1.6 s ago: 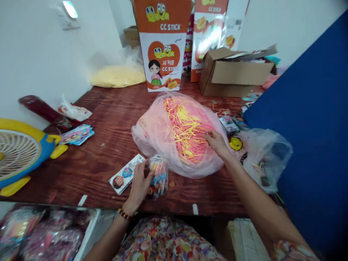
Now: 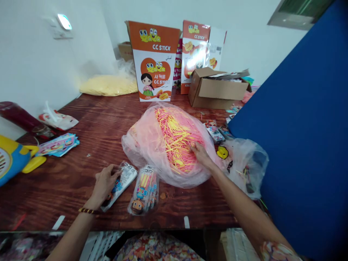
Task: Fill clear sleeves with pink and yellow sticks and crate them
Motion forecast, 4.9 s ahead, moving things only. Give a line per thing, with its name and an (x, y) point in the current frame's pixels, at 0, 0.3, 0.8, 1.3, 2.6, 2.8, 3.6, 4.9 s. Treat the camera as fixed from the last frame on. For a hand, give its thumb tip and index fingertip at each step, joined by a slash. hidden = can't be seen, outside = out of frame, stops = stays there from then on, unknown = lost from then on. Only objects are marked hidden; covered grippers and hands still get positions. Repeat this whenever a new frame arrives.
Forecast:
clear sleeve with cartoon print: (117, 187) (116, 186) (113, 179) (118, 182) (153, 188) (154, 188) (158, 191) (162, 178)
bunch of pink and yellow sticks: hidden hidden hidden hidden (168, 156) (170, 154) (179, 152) (167, 170)
left hand: (121, 170)/(120, 170) (120, 169)/(118, 171) (114, 164)/(111, 164) (121, 166)/(118, 167) (165, 168)/(161, 174) (163, 169)/(160, 176) (167, 170)/(165, 178) (167, 164)/(169, 163)
right hand: (192, 146)/(192, 148) (191, 143)/(191, 145) (184, 142)/(183, 144) (170, 150)/(167, 152) (166, 160)/(170, 163) (169, 155)/(172, 160) (181, 146)/(179, 148) (174, 166)/(170, 158)

